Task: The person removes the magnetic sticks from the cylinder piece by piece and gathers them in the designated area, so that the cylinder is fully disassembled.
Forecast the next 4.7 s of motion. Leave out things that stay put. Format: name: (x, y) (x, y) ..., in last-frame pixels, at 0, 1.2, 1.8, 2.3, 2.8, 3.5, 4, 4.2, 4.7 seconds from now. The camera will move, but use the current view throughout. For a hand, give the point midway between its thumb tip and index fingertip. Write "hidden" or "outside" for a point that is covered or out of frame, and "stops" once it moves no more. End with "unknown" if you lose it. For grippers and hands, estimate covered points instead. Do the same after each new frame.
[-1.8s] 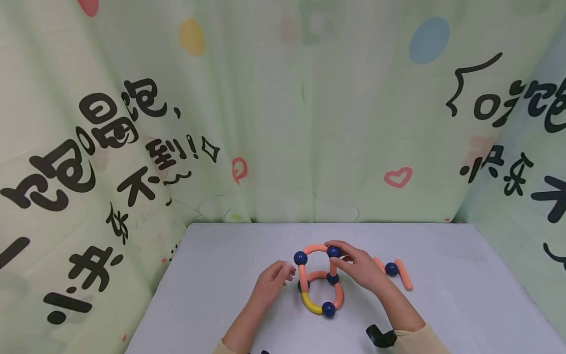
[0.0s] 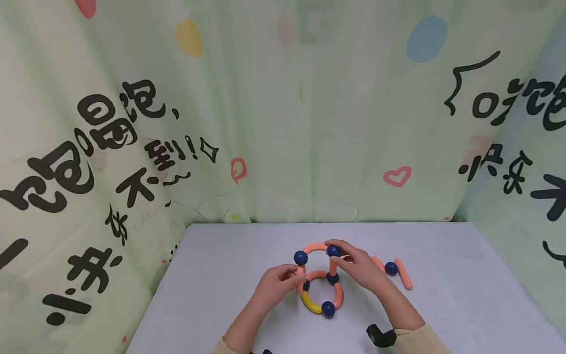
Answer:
curved pink magnetic stick: (300, 280) (261, 267) (260, 267) (260, 267) (258, 267) stops
left hand: (312, 270) (279, 264) (275, 263) (275, 263) (282, 252) (313, 253) stops
right hand: (333, 249) (333, 249) (333, 248) (333, 249) (333, 248) (333, 247) (322, 245) stops

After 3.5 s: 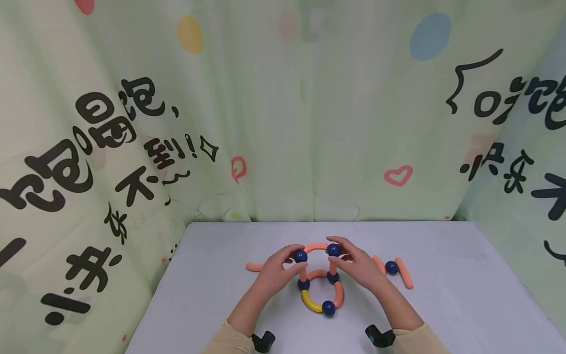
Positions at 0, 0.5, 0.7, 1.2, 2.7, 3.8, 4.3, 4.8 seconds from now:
dark blue magnetic ball: (301, 257) (301, 257) (301, 257) (299, 256) (302, 258) (303, 257) (301, 255) (281, 252)
left hand: (313, 252) (314, 252) (314, 253) (312, 253) (315, 255) (315, 255) (313, 251) (292, 250)

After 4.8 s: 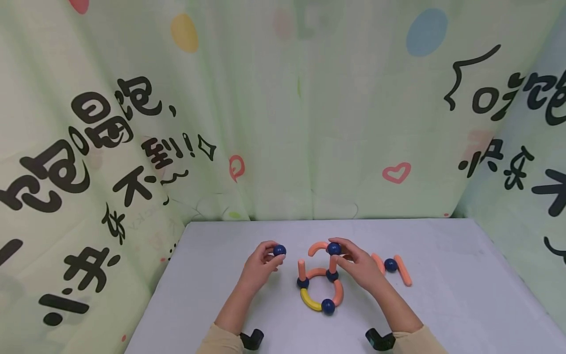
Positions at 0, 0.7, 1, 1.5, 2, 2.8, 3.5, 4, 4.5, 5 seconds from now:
dark blue magnetic ball: (279, 251) (255, 256) stops
straight pink magnetic stick: (302, 269) (302, 269) (302, 269) (302, 269) (302, 269) (302, 269) (302, 270) (301, 269) (300, 266) (290, 261)
left hand: (290, 248) (264, 253) (265, 255) (264, 253) (272, 251) (310, 268) (314, 271) (313, 273) (312, 270) (301, 266)

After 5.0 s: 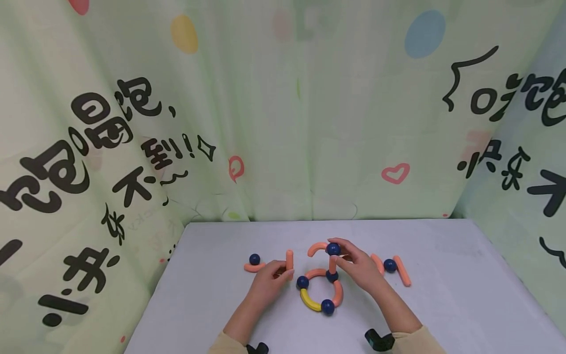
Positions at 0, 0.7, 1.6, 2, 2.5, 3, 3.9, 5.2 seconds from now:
straight pink magnetic stick: (289, 262) (276, 269) (270, 274) (269, 274) (269, 275) (268, 277) hidden (268, 273)
left hand: (301, 266) (286, 261) (280, 265) (281, 266) (282, 267) (283, 269) (297, 260) (325, 246)

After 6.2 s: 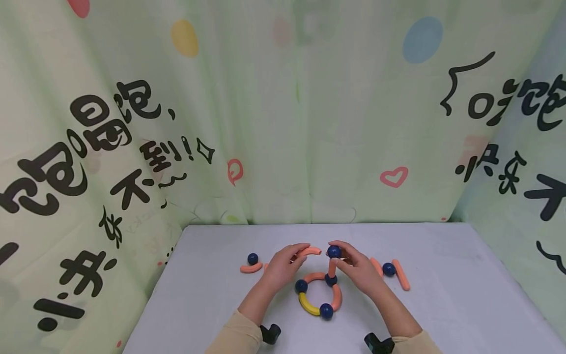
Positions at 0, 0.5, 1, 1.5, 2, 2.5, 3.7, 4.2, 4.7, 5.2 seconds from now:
curved pink magnetic stick: (310, 251) (294, 259) (271, 267) (254, 273) (249, 278) stops
dark blue magnetic ball: (333, 252) (334, 252) (334, 253) (334, 253) (334, 253) (334, 253) (333, 252) (334, 251) (337, 248) (357, 251)
left hand: (315, 249) (299, 258) (276, 265) (260, 270) (255, 273) (256, 275) (313, 289) stops
right hand: (336, 249) (336, 250) (337, 250) (336, 250) (336, 250) (336, 251) (335, 250) (337, 247) (339, 246) (360, 248)

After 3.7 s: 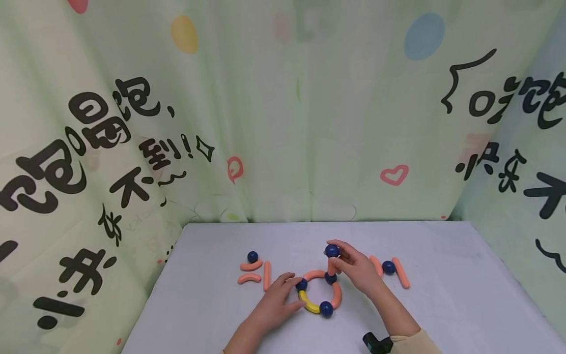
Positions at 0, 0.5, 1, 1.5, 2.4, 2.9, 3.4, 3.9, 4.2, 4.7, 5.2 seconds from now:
dark blue magnetic ball: (333, 251) (334, 250) (337, 247) (357, 249) (388, 252) (388, 253) stops
right hand: (335, 249) (337, 246) (339, 244) (360, 246) (393, 248) (392, 249) (391, 250) (389, 243) (367, 243) (339, 260) (337, 260)

